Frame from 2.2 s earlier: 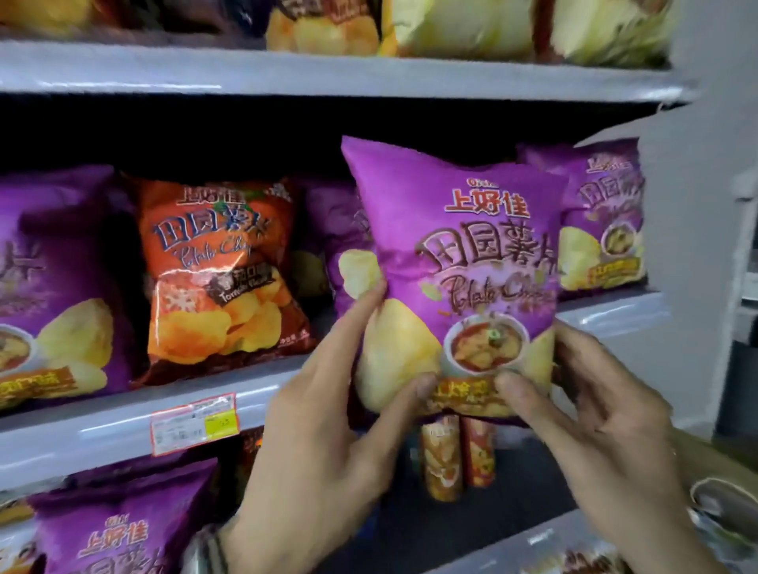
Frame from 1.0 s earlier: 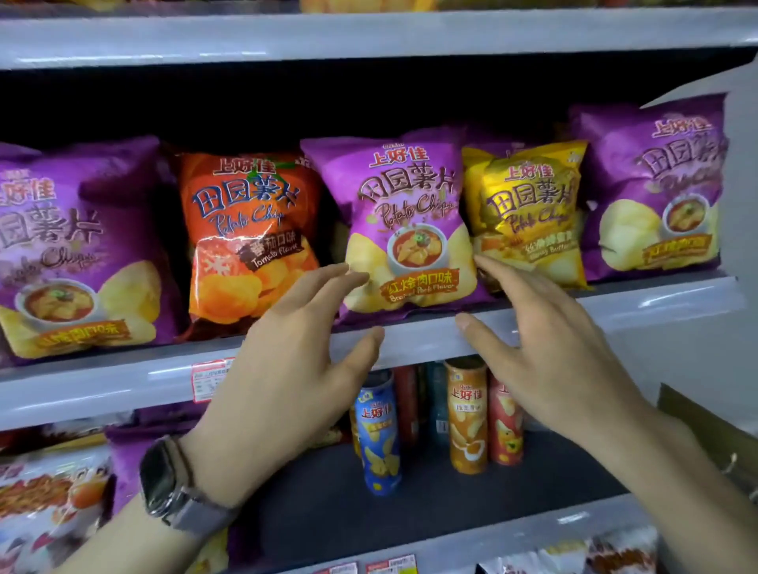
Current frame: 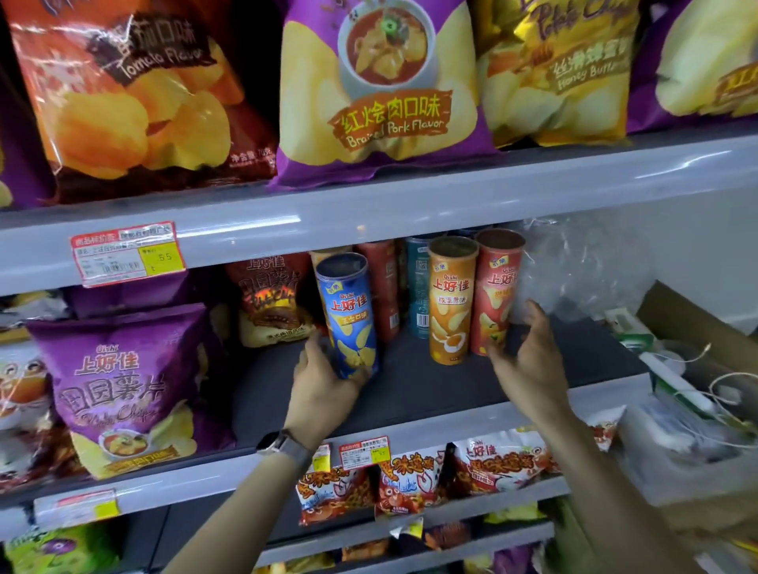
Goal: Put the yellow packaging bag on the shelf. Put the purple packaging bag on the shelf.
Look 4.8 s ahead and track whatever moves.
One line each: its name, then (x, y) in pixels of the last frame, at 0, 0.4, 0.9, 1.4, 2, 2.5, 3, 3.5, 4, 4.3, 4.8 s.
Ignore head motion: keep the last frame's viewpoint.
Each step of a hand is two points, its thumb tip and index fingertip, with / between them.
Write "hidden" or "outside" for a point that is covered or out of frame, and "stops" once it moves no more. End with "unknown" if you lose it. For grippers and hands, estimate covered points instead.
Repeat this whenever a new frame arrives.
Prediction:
blue chip can: (348, 315) (337, 312) (288, 325) (283, 319) (284, 320) (285, 320) (285, 320) (285, 320) (262, 320) (259, 321) (413, 340)
red chip can: (495, 291) (495, 288) (472, 324) (390, 310) (387, 299) stops
orange chip can: (450, 299) (450, 299) (450, 299) (450, 299) (450, 299) (419, 295) (436, 300) (354, 336) (331, 316) (331, 321) (332, 324)
left hand: (375, 369)/(324, 339) (368, 356)/(338, 337) (320, 367)/(293, 348) (313, 365)/(283, 344) (313, 365)/(281, 344) (315, 365)/(280, 345) (313, 365)/(280, 345) (311, 363)/(272, 346) (300, 358)/(254, 341) (301, 362)/(260, 340) (375, 402)/(334, 338)
right hand: (483, 340)/(524, 304) (473, 327)/(498, 307) (440, 379)/(471, 344) (375, 354)/(404, 323) (375, 342)/(405, 312) (435, 340)/(463, 333) (428, 340)/(465, 328) (354, 389)/(388, 358) (329, 367)/(365, 336) (337, 372)/(372, 332) (376, 378)/(400, 354)

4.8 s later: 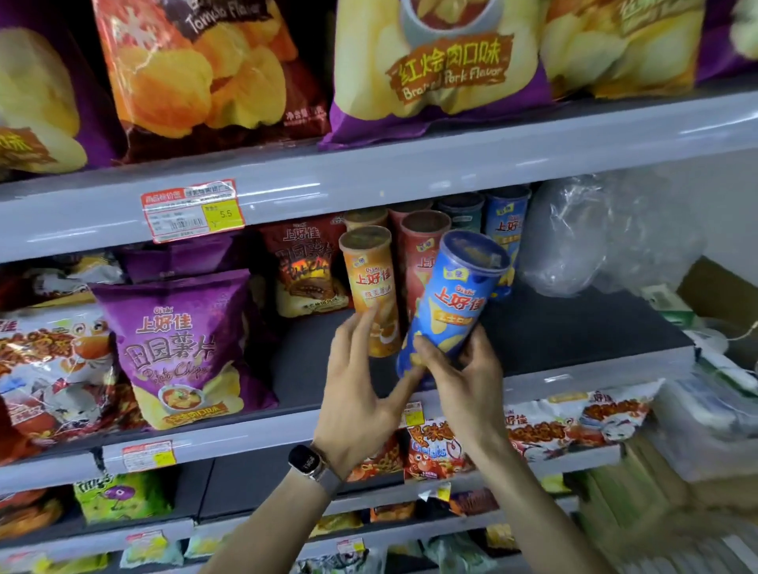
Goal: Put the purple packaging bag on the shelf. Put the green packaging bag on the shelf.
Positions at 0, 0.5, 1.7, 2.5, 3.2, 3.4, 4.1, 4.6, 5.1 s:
blue chip can: (452, 305) (525, 269) (512, 263) (512, 263) (512, 263) (509, 261) (561, 247) (717, 240) (717, 240)
red chip can: (422, 254) (422, 254) (425, 270) (420, 272) (414, 277) (438, 286) stops
left hand: (414, 365)/(374, 303) (395, 337)/(347, 300) (393, 322)/(362, 303) (392, 322)/(362, 302) (386, 324)/(359, 298) (383, 334)/(355, 305) (406, 358)/(393, 343) (483, 371)/(475, 377) (706, 241)/(658, 210)
right hand: (416, 342)/(438, 320) (507, 295)/(521, 283) (422, 318)/(450, 286) (413, 327)/(444, 298) (434, 320)/(444, 305) (495, 308)/(515, 302) (507, 300)/(528, 289) (546, 347)/(545, 326) (741, 240)/(709, 242)

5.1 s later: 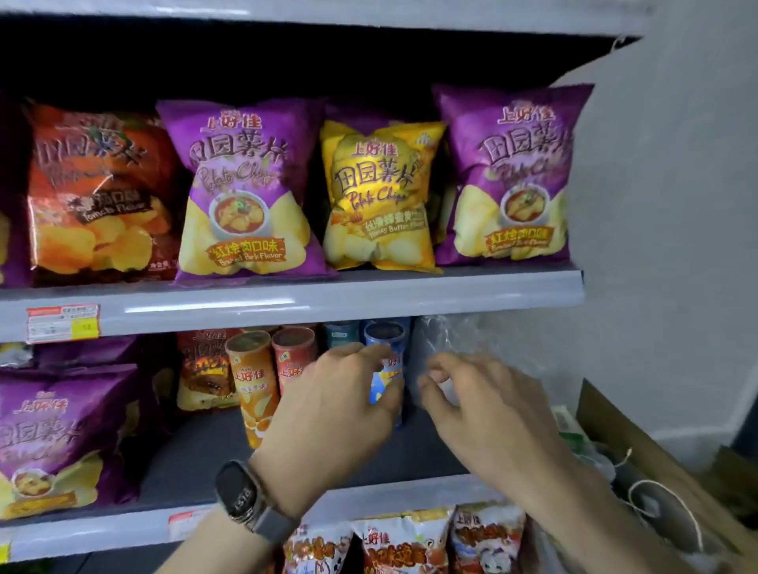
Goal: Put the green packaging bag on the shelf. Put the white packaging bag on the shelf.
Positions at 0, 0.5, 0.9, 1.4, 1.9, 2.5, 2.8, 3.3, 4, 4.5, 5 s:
yellow potato chip bag: (379, 195) (379, 195) (387, 190) (407, 186) (345, 155) (299, 165) (437, 164) (546, 164) (531, 190) stops
purple potato chip bag: (512, 175) (512, 175) (511, 179) (572, 158) (493, 177) (420, 186) (389, 189) stops
left hand: (403, 374)/(397, 347) (422, 196)/(356, 144) (413, 183)/(324, 155) (451, 192)/(351, 127) (398, 171)/(266, 73) (341, 181)/(209, 86) (492, 166)/(359, 59) (591, 189)/(507, 116) (538, 230)/(504, 190) (518, 279)/(509, 255) (225, 287)/(225, 271)
right hand: (424, 375)/(432, 374) (524, 173)/(592, 130) (517, 205)/(519, 205) (572, 174)/(570, 182) (489, 196)/(497, 189) (404, 190)/(423, 193) (540, 158)/(503, 148) (576, 195)/(585, 173) (553, 210)/(557, 206) (579, 257)/(573, 238) (274, 278)/(295, 250)

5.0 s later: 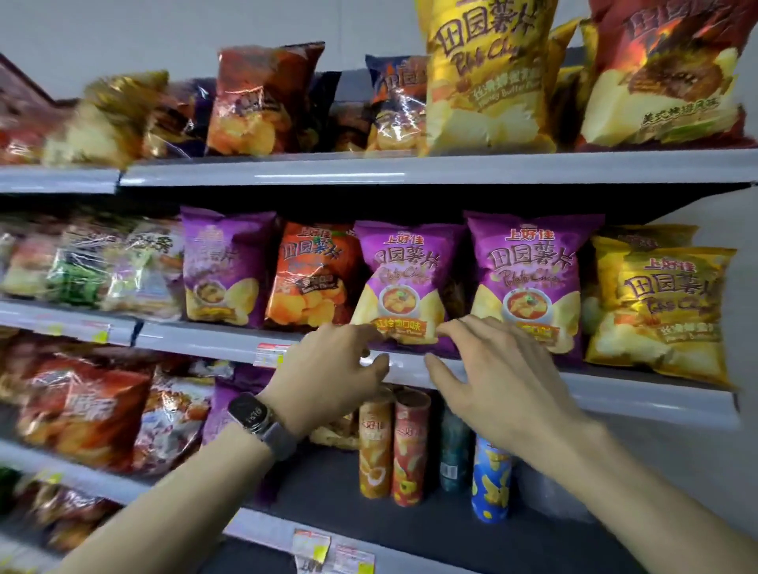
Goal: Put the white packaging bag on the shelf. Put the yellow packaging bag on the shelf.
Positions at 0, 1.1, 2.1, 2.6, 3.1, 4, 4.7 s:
purple potato chip bag: (225, 267) (230, 268) (151, 279) (111, 305) (223, 293) (350, 272) (335, 273)
orange-red tomato chip bag: (313, 276) (300, 276) (281, 271) (227, 269) stops
left hand: (389, 353)/(386, 340) (228, 260)/(224, 265) (120, 245)/(143, 265) (69, 274)/(92, 289) (163, 259)/(173, 264) (289, 257)/(287, 255) (266, 276)/(271, 276)
right hand: (425, 353)/(438, 333) (271, 272)/(342, 256) (248, 274)/(326, 246) (186, 268)/(266, 249) (227, 260)/(255, 244) (299, 293)/(331, 255) (277, 312)/(321, 257)

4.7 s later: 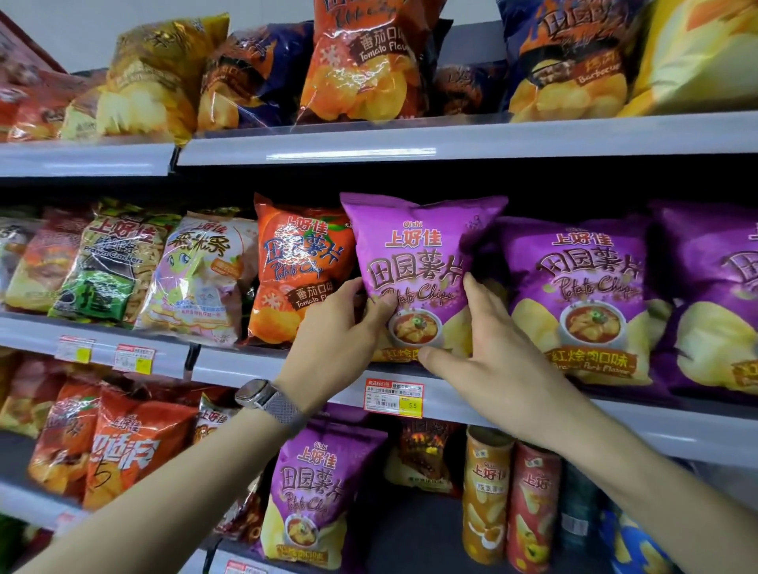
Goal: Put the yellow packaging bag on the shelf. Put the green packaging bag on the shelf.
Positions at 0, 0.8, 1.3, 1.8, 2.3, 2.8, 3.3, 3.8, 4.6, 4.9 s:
green prawn cracker bag: (115, 265) (115, 265) (115, 265) (115, 265) (115, 265) (124, 265) (46, 246) outside (188, 270) (224, 256)
white pony snack bag: (199, 278) (199, 278) (199, 278) (199, 278) (181, 272) (197, 274) (179, 264) (127, 266) (114, 264) (114, 264)
left hand: (393, 290)/(388, 289) (329, 367)/(324, 356) (108, 416)/(101, 391) (39, 322)/(44, 305) (82, 249)/(78, 243) (100, 263)/(88, 253) (23, 241)/(39, 247) outside (124, 263)/(140, 249) (170, 257)/(171, 230)
right hand: (422, 344)/(469, 263) (376, 362)/(368, 325) (214, 379)/(226, 342) (114, 335)/(160, 260) (128, 279)/(219, 238) (160, 278)/(237, 241) (143, 262)/(222, 230) (100, 269)/(175, 236) (127, 276)/(177, 236) (171, 279)/(210, 231)

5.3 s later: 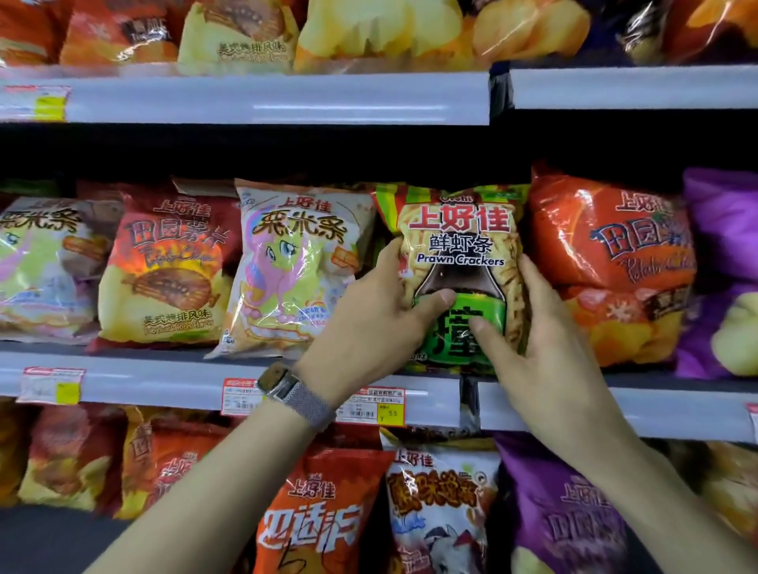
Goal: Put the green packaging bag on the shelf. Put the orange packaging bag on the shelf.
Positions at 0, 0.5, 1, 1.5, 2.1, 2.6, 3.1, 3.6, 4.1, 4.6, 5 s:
white pony snack bag: (50, 266) (50, 266) (50, 266) (50, 266) (55, 270) (33, 255) outside outside outside (34, 241) (150, 262)
red and cream steak chip bag: (166, 270) (166, 270) (166, 270) (166, 270) (127, 265) (128, 261) (52, 259) (8, 263) outside outside outside
left hand: (451, 288)/(413, 239) (427, 296)/(385, 232) (341, 316)/(346, 283) (63, 328)/(74, 312) (21, 266)/(16, 278) (18, 249)/(26, 256) outside outside outside (2, 231)/(27, 227) (136, 264)/(141, 251)
right hand: (475, 319)/(525, 246) (474, 324)/(521, 242) (396, 343)/(409, 289) (134, 333)/(167, 311) (109, 316)/(157, 241) (123, 311)/(196, 239) (102, 301)/(147, 244) (35, 297)/(140, 252) outside/(105, 245) outside/(45, 257) (95, 349)/(150, 302)

